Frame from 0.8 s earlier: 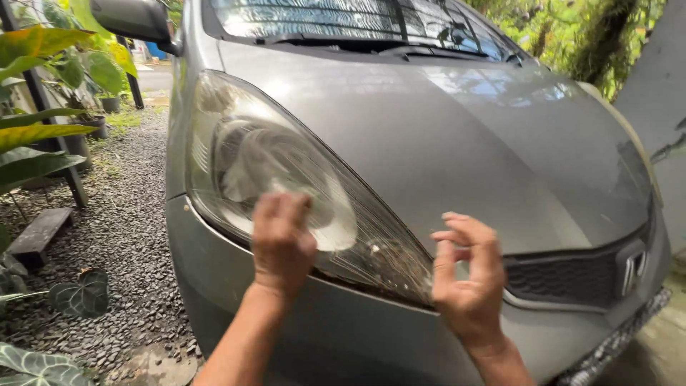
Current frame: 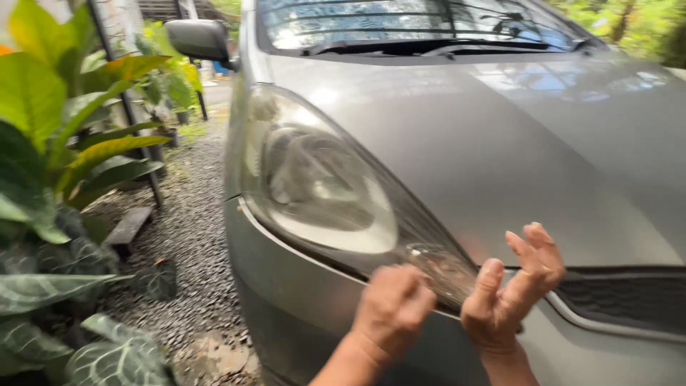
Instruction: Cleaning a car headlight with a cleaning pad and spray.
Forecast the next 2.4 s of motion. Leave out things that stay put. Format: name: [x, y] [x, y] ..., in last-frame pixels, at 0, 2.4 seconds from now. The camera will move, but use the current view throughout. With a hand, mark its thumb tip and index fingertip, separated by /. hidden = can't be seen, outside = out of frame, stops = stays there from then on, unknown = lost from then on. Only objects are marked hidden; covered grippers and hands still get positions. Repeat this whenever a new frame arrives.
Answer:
left hand: [388, 278]/[393, 273] [384, 168]/[387, 168]

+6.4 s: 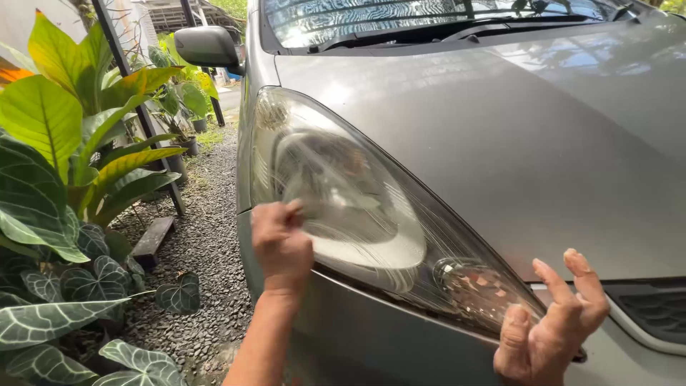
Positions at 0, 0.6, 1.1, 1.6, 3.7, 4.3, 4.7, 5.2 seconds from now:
small beige cleaning pad: [296, 209] [372, 254] hidden hidden [265, 205] [386, 278] [361, 257] [450, 278]
left hand: [302, 227]/[312, 218] [375, 270]/[385, 253] [363, 240]/[378, 225] [330, 229]/[333, 220] [275, 210]/[275, 206] [364, 277]/[366, 276] [365, 272]/[373, 252] [434, 280]/[443, 272]
right hand: [518, 304]/[540, 267] [526, 311]/[541, 261] [526, 315]/[538, 262] [529, 313]/[539, 267] [548, 303]/[570, 274] [536, 309]/[541, 275] [555, 324]/[566, 270] [578, 335]/[597, 272]

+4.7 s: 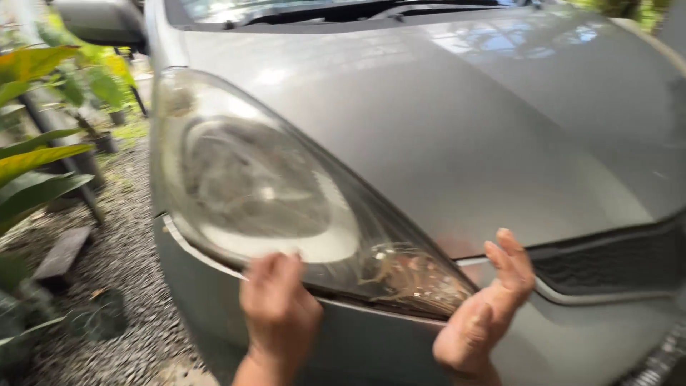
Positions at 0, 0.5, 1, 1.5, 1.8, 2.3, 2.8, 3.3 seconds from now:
small beige cleaning pad: [294, 256] [386, 269] hidden hidden hidden hidden hidden hidden
left hand: [299, 272]/[306, 250] [370, 272]/[379, 263] [411, 295]/[417, 286] [388, 244]/[392, 240] [305, 162]/[313, 162] [276, 144]/[277, 144] [262, 177]/[265, 179] [289, 259]/[295, 255]
right hand: [483, 305]/[492, 249] [503, 313]/[517, 248] [512, 321]/[523, 254] [502, 318]/[518, 252] [505, 317]/[518, 256] [494, 313]/[500, 259] [507, 272]/[500, 264] [512, 274]/[507, 260]

